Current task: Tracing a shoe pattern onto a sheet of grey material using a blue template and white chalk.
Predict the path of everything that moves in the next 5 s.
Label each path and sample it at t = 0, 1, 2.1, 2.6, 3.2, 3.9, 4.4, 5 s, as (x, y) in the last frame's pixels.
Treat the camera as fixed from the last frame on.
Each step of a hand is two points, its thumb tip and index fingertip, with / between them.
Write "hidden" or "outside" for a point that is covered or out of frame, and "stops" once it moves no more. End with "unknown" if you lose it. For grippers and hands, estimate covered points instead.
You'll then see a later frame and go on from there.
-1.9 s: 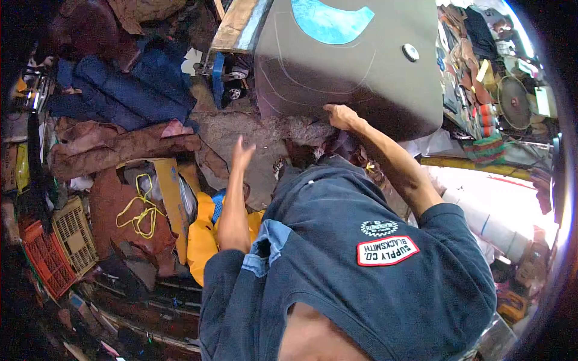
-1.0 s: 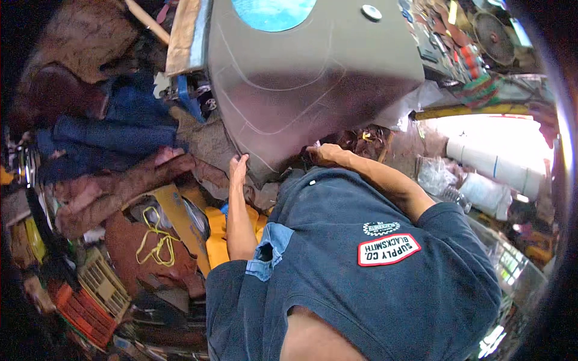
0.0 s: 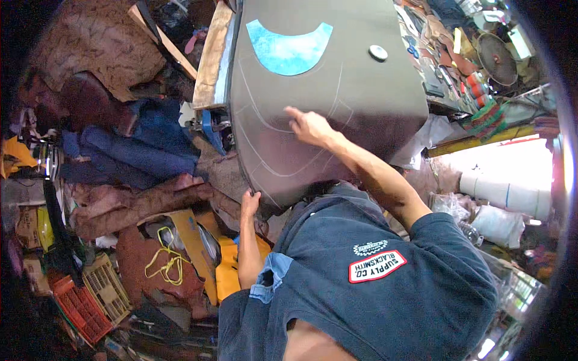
grey sheet of material: (325, 72) (297, 12) stops
left hand: (260, 191)/(256, 189) (285, 88)/(269, 74) (249, 46)/(242, 33) stops
right hand: (294, 127)/(288, 113) (297, 44)/(298, 41) (330, 65)/(332, 64) (326, 58)/(327, 61) (331, 61)/(329, 62) stops

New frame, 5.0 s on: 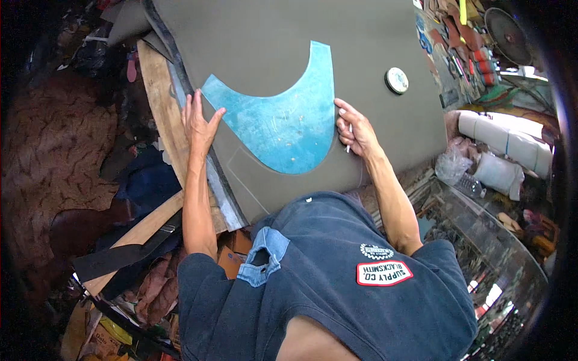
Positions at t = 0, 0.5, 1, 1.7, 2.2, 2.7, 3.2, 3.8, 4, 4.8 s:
white chalk stick: (350, 140) (345, 107) (246, 83) (210, 80) (222, 62) (230, 80) (303, 72) (315, 34) (318, 40) (335, 98)
left hand: (224, 109)/(198, 89) (254, 118)/(235, 96) (275, 121)/(250, 100) (277, 122)/(252, 99) (275, 123)/(250, 100) (278, 126)/(248, 100) (272, 129)/(244, 103) (269, 133)/(240, 105) (269, 133)/(240, 105) (268, 128)/(241, 100)
right hand: (342, 111)/(335, 101) (359, 90)/(349, 82) (240, 62)/(244, 75) (213, 73)/(212, 71) (229, 56)/(227, 54) (239, 80)/(232, 77) (308, 67)/(304, 67) (323, 32)/(318, 29) (329, 40)/(323, 36) (340, 111)/(337, 104)

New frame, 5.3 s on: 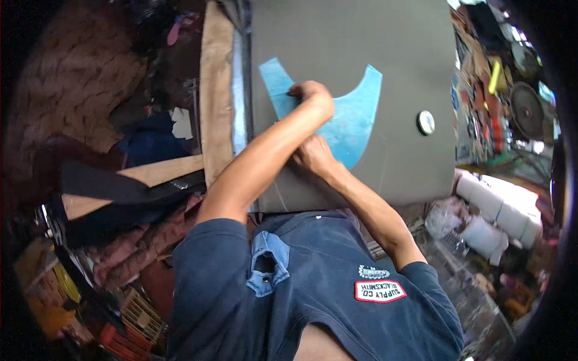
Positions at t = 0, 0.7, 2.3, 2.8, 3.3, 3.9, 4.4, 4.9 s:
blue shoe pattern template: (336, 128) (336, 128) (327, 132) (325, 71) (315, 58) stops
white chalk stick: (328, 106) (262, 88) hidden hidden hidden hidden hidden hidden
small round tin: (425, 122) (425, 122) (425, 122) (425, 122) (415, 116) (382, 41) (397, 53) (397, 54)
left hand: (309, 121)/(300, 101) (305, 119)/(300, 104) (333, 113)/(322, 93) (334, 38)/(323, 35) (282, 120)/(262, 103) (271, 135)/(249, 123) (266, 118)/(236, 110) (249, 107)/(230, 100)
right hand: (292, 147)/(285, 135) (270, 107)/(271, 94) (376, 126)/(368, 125) (369, 137)/(359, 133) (399, 125)/(417, 108) (369, 48)/(381, 34) (382, 60)/(395, 45) (441, 129)/(444, 130)

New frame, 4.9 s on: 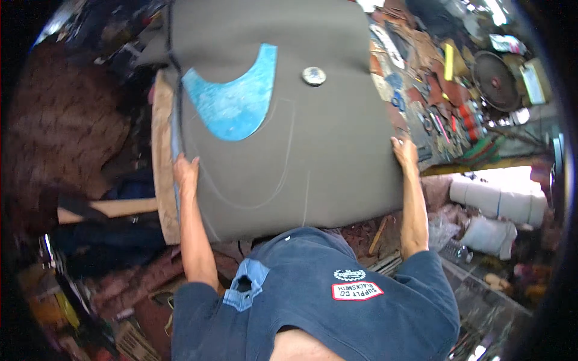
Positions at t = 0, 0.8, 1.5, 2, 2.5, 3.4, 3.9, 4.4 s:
grey sheet of material: (287, 108) (288, 107) (287, 122) (291, 127) (275, 114) stops
blue shoe pattern template: (232, 106) (232, 106) (232, 106) (232, 106) (232, 106) (232, 106) (232, 106) (251, 159)
small round tin: (313, 76) (313, 76) (313, 76) (313, 76) (313, 76) (326, 127) (352, 112) (345, 112)
left hand: (196, 158)/(182, 154) (201, 145)/(195, 142) (200, 179)/(197, 172) (204, 232)/(202, 222) (197, 207)/(184, 201) (235, 204)/(214, 185) (237, 205)/(215, 188) (242, 200)/(219, 181)
right hand: (393, 138)/(399, 138) (405, 171)/(414, 169) (408, 179)/(413, 176) (406, 229)/(408, 227) (366, 178)/(363, 166) (316, 138)/(335, 119) (343, 118)/(362, 106) (282, 136)/(282, 137)

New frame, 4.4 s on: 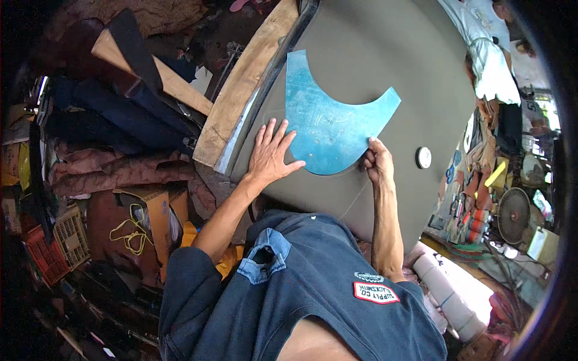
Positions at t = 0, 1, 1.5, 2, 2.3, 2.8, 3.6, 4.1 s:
grey sheet of material: (370, 104) (365, 118) (370, 116) (364, 122) stops
left hand: (302, 164)/(292, 131) (276, 89)/(269, 89) (295, 89)/(289, 88) (283, 97)/(277, 86) (280, 94)/(276, 84) (299, 150)/(291, 115) (300, 152)/(293, 116) (296, 147)/(290, 112)
right hand: (374, 137)/(370, 137) (375, 137)/(383, 133) (375, 138)/(383, 134) (377, 145)/(382, 134) (370, 143)/(375, 131) (364, 141)/(372, 132) (364, 143)/(376, 137) (364, 148)/(370, 138)

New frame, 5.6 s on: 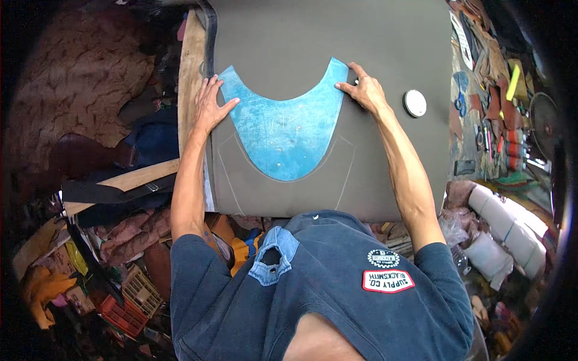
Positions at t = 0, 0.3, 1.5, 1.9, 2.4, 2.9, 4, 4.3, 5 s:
grey sheet of material: (330, 81) (330, 81) (339, 132) (338, 149) (334, 152) (333, 154) (325, 160) stops
left hand: (238, 100)/(222, 80) (239, 96)/(222, 75) (246, 196)/(237, 189) (250, 200)/(245, 198) (249, 197)/(243, 195) (249, 198)/(242, 195) (246, 253)/(247, 251) (289, 237)/(288, 235) (254, 201)/(245, 192)
right hand: (338, 86)/(352, 65) (339, 81)/(353, 61) (358, 161)/(360, 153) (358, 155)/(361, 144) (358, 154)/(361, 141) (359, 154)/(361, 142) (361, 161)/(357, 149) (360, 161)/(355, 150) (362, 166)/(360, 155)

